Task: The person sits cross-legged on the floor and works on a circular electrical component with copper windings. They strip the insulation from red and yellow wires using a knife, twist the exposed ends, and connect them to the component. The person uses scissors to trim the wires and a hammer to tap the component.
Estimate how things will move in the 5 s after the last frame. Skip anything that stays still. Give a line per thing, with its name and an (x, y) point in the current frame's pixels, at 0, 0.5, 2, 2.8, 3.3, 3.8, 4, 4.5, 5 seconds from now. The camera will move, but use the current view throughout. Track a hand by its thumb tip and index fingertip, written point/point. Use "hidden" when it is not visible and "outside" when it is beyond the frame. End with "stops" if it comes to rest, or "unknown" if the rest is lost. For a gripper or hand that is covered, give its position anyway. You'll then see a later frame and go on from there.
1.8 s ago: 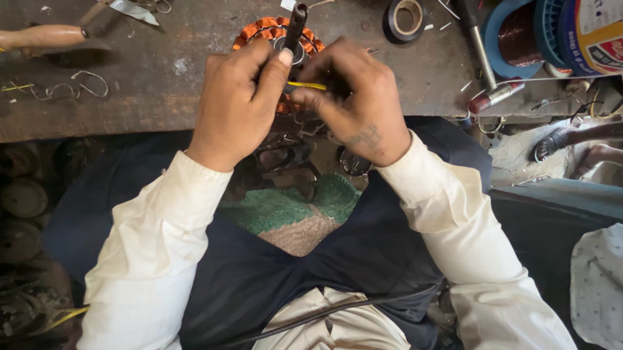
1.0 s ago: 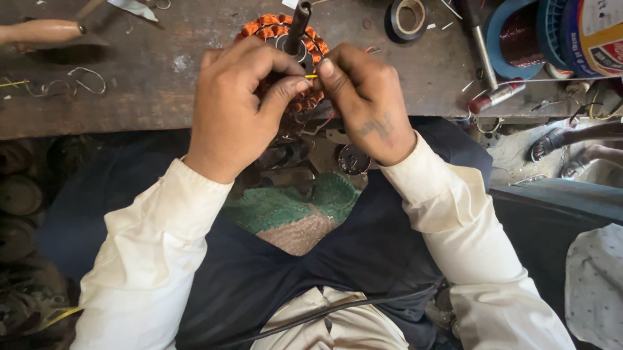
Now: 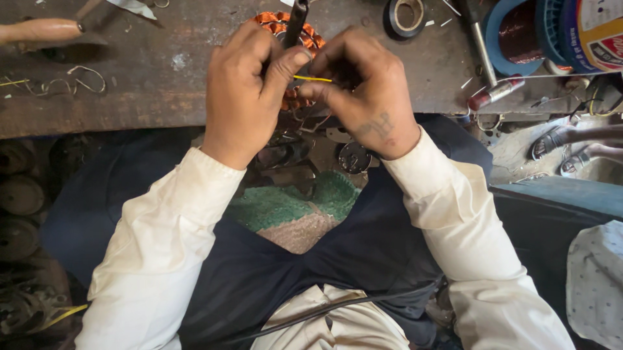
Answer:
yellow wire: (316, 79) (309, 68) (309, 73) (309, 72) (310, 72) (306, 71) (305, 71) (298, 62) (312, 60)
left hand: (307, 53)/(270, 70) (271, 35)/(290, 67) (297, 63)/(279, 71) (303, 51)/(283, 66) (291, 58)/(291, 68) (290, 66)/(275, 74) (285, 54)/(274, 65) (269, 30)/(283, 49) (304, 58)/(292, 62)
right hand: (305, 88)/(324, 67) (319, 60)/(321, 66) (317, 68)/(321, 82) (309, 77)/(317, 72) (322, 59)/(315, 81) (312, 70)/(319, 70) (316, 58)/(316, 87) (304, 65)/(310, 67) (327, 47)/(317, 67)

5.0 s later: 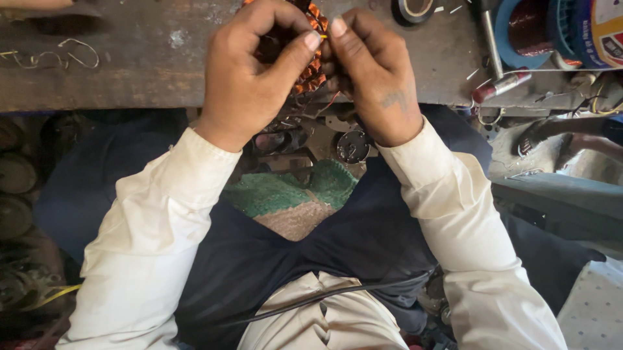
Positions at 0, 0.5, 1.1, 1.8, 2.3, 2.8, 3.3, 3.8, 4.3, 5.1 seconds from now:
left hand: (315, 34)/(302, 38) (312, 25)/(294, 42) (288, 13)/(304, 17) (308, 39)/(301, 14) (302, 40)/(297, 13) (297, 25)/(281, 11) (291, 1)/(295, 18) (303, 48)/(306, 35) (308, 53)/(303, 49) (293, 44)/(299, 31)
right hand: (340, 23)/(328, 45) (318, 47)/(327, 43) (339, 24)/(324, 57) (320, 41)/(326, 40) (326, 41)/(326, 45) (333, 30)/(317, 66) (327, 35)/(317, 62) (344, 24)/(333, 48) (342, 26)/(337, 47) (331, 39)/(337, 30)

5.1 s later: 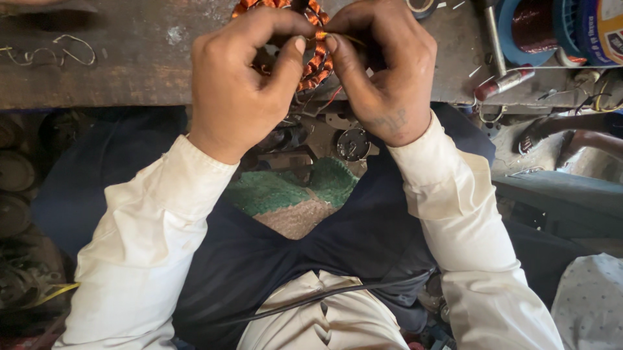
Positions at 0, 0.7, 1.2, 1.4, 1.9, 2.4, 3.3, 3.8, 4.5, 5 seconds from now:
yellow wire: (336, 36) (348, 57) (432, 18) (400, 15) stops
red wire: (337, 91) (337, 91) (337, 91) (337, 91) (284, 49) (291, 49) (289, 46) (295, 55) (285, 49) (295, 57)
left hand: (294, 40)/(300, 27) (296, 46)/(287, 42) (265, 32)/(265, 25) (248, 36)/(261, 24) (250, 45)/(255, 36) (217, 29)/(208, 13) (258, 36)/(263, 21) (226, 26)/(226, 7) (253, 37)/(260, 22) (226, 13)/outside
right hand: (333, 35)/(339, 26) (328, 45)/(334, 33) (365, 21)/(364, 13) (345, 33)/(345, 12) (292, 51)/(288, 49) (300, 47)/(296, 45) (301, 49)/(295, 48) (302, 51)/(296, 50) stops

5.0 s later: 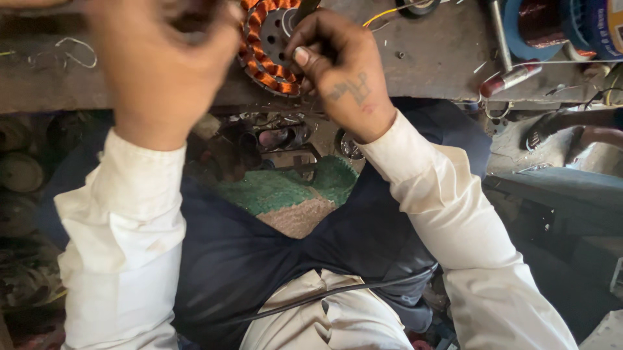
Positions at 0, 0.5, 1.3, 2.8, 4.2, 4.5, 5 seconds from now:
red wire: (291, 54) (283, 46) (291, 55) (290, 48) (437, 113) (388, 144) (370, 145)
left hand: (219, 11)/outside (252, 34)/(257, 25) (180, 13)/(163, 4) unknown
right hand: (299, 53)/(293, 49) (295, 51)/(291, 46) (298, 54)/(290, 53) (299, 45)/(295, 45) (368, 137)/(361, 113) (383, 149)/(392, 131) (383, 161)/(394, 155)

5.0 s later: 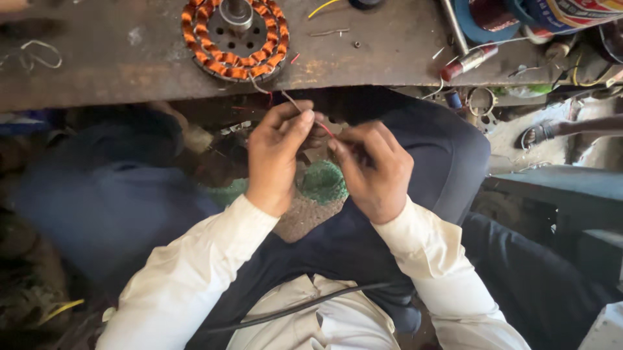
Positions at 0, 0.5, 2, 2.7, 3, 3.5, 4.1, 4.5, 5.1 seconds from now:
red wire: (327, 131) (326, 132) (328, 145) (328, 141) (327, 141) (325, 143) (330, 140) (333, 138) (326, 135)
left hand: (306, 119)/(307, 107) (316, 127)/(314, 99) (324, 139)/(322, 138) (310, 129)/(330, 117) (314, 132)/(326, 125) (297, 119)/(309, 115) (311, 128)/(319, 106) (322, 133)/(326, 114) (309, 125)/(319, 108)
right hand: (333, 142)/(342, 135) (332, 142)/(333, 146) (332, 151)/(338, 151) (336, 147)/(340, 147) (330, 149)/(337, 146) (330, 148)/(337, 146) (336, 143)/(341, 143) (341, 138)/(346, 142) (331, 141)/(335, 133)

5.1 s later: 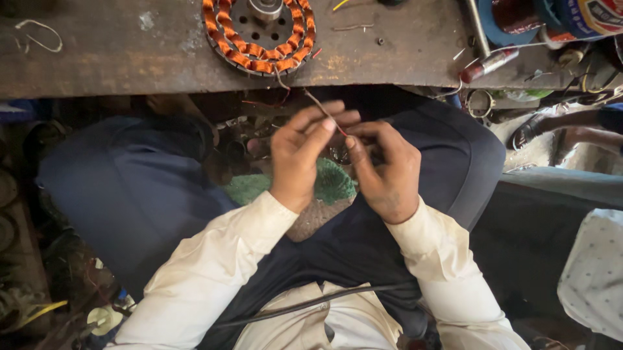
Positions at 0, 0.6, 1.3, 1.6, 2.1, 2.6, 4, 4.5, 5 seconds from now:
red wire: (344, 133) (319, 89) (333, 56) (322, 54) (329, 76) (341, 67) (325, 47) (326, 70) (341, 67)
left hand: (327, 122)/(337, 105) (300, 76)/(298, 57) (310, 51)/(305, 29) (307, 52)/(314, 21) (298, 32)/outside (299, 35)/(301, 2) (310, 40)/(310, 29) (302, 23)/(299, 13) (310, 38)/(307, 29)
right hand: (349, 140)/(353, 132) (320, 111)/(318, 95) (342, 58)/(331, 58) (327, 45)/(320, 47) (321, 45)/(315, 56) (345, 74)/(336, 55) (322, 59)/(333, 44) (328, 75)/(335, 75) (342, 71)/(343, 55)

